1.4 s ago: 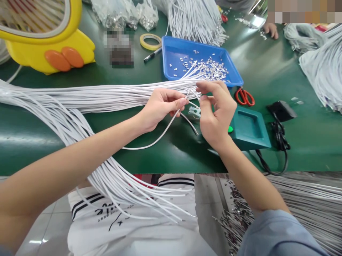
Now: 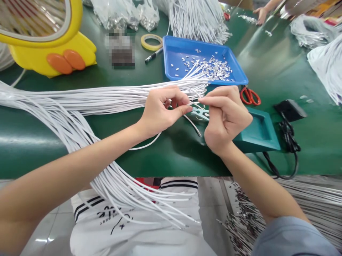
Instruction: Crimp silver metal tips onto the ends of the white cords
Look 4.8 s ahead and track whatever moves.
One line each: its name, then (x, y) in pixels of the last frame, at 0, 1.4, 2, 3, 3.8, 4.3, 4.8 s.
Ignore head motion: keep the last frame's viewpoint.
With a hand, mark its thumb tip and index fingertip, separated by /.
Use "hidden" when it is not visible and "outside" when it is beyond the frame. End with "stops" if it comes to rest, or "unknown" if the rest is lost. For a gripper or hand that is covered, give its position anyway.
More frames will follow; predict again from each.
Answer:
white cord: (152, 142) (159, 143) (160, 141) (159, 146) (158, 147) hidden (196, 208)
left hand: (193, 107)/(187, 109) (198, 100)/(186, 110) (202, 109)/(188, 109) (191, 118)/(193, 109) (188, 117)/(190, 109) unknown
right hand: (214, 99)/(196, 103) (211, 95)/(194, 93) (192, 100)/(193, 107) (210, 118)/(211, 120) (225, 104)/(215, 99) (180, 114)/(165, 113) (160, 122)/(150, 126)

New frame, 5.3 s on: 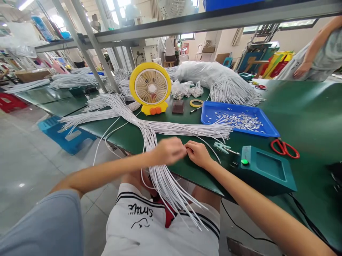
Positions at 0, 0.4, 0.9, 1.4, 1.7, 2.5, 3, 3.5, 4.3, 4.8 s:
white cord: hidden hidden (189, 136) (179, 155) (178, 161) stops
left hand: (181, 159)/(181, 159) (167, 130)/(166, 132) (178, 133)/(167, 134) (207, 137)/(205, 144) (200, 137)/(199, 138) (200, 140)/(198, 142) stops

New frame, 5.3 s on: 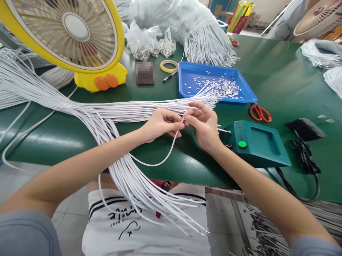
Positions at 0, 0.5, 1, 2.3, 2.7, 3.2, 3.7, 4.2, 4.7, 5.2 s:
right hand: (185, 116)/(188, 106) (186, 118)/(197, 112) (187, 118)/(194, 109) (191, 118)/(190, 110) (192, 116)/(191, 110) (192, 117)/(188, 115) (190, 114)/(191, 110) (183, 115)/(189, 109) (185, 118)/(185, 112) (190, 116)/(185, 108)

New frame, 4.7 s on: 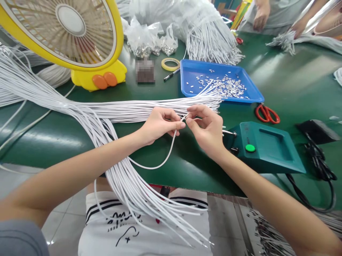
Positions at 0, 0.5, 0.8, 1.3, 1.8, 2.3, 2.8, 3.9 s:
white cord: (160, 166) (161, 167) (160, 166) (159, 167) (162, 169) (161, 170) (160, 167) (154, 157)
left hand: (192, 128)/(180, 125) (192, 127)/(181, 126) (194, 128)/(179, 124) (192, 128)/(176, 127) (197, 131)/(184, 131) (194, 129)/(184, 130) (193, 124)/(183, 127) (179, 118)/(181, 123)
right hand: (187, 119)/(187, 112) (193, 116)/(187, 108) (189, 120)/(187, 111) (183, 121)/(186, 112) (189, 119)/(188, 109) (194, 122)/(182, 118) (192, 113)/(189, 115) (186, 125)/(188, 130)

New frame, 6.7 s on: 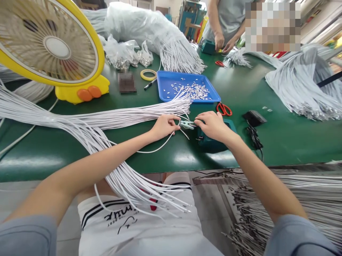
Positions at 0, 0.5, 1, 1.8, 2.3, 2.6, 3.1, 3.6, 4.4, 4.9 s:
white cord: (159, 149) (156, 153) (187, 226) hidden hidden hidden hidden hidden hidden hidden
white cord: hidden hidden hidden hidden hidden (133, 110) (156, 145) (152, 158) (147, 159) (150, 161)
left hand: (181, 127)/(182, 121) (183, 124)/(184, 116) (202, 214)/(203, 206) (167, 166)/(166, 165) (129, 119)/(133, 122) (127, 111)/(127, 113) (151, 143)/(138, 153) (182, 133)/(176, 138) (168, 122)/(163, 127) (167, 123)/(165, 128)
right hand: (195, 121)/(193, 123) (213, 112)/(203, 107) (154, 138)/(147, 141) (154, 139)/(149, 143) stops

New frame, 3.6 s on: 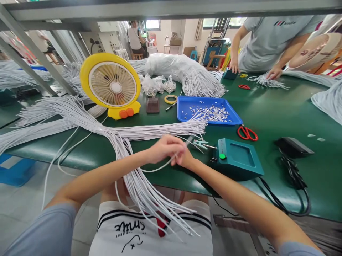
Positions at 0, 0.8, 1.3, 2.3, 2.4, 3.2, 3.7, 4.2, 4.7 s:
left hand: (186, 151)/(183, 156) (178, 141)/(175, 145) (177, 141)/(176, 146) (177, 141)/(175, 141) (177, 143)/(175, 142) stops

